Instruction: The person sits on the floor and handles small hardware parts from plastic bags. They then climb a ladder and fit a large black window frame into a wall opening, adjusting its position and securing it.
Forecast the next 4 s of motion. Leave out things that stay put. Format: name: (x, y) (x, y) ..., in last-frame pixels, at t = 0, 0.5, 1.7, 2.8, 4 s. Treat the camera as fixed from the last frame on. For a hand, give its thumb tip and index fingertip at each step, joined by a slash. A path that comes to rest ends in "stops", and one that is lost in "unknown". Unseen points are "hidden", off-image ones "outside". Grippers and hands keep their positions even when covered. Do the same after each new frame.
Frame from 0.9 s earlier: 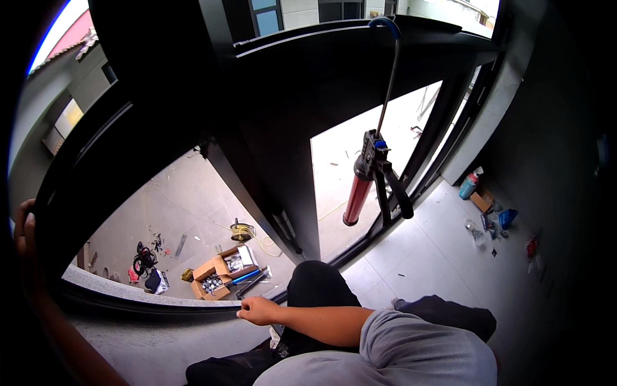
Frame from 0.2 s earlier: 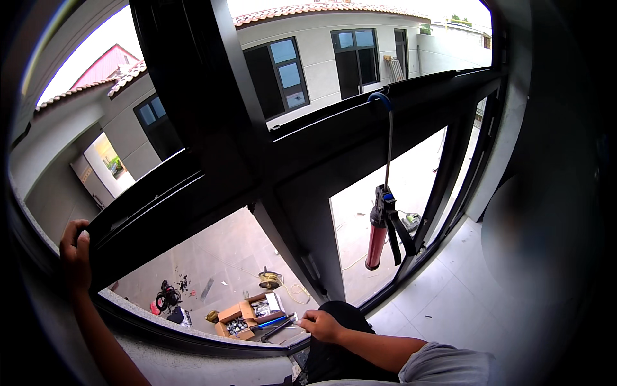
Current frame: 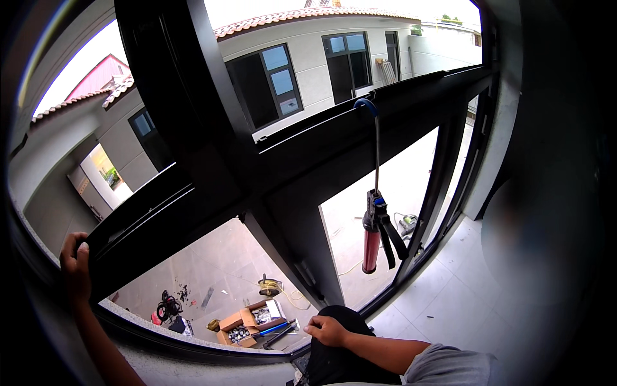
small dark plastic spacer: hidden hidden (113, 238) (101, 228) hidden
left hand: (81, 246)/(83, 241) (101, 231)/(100, 245) (112, 240)/(112, 234) (102, 228)/(106, 223) (278, 142)/(275, 152)
right hand: (304, 329)/(309, 332) (302, 333)/(309, 333) (285, 360)/(291, 356) (283, 360)/(289, 356) (267, 356)/(274, 354)

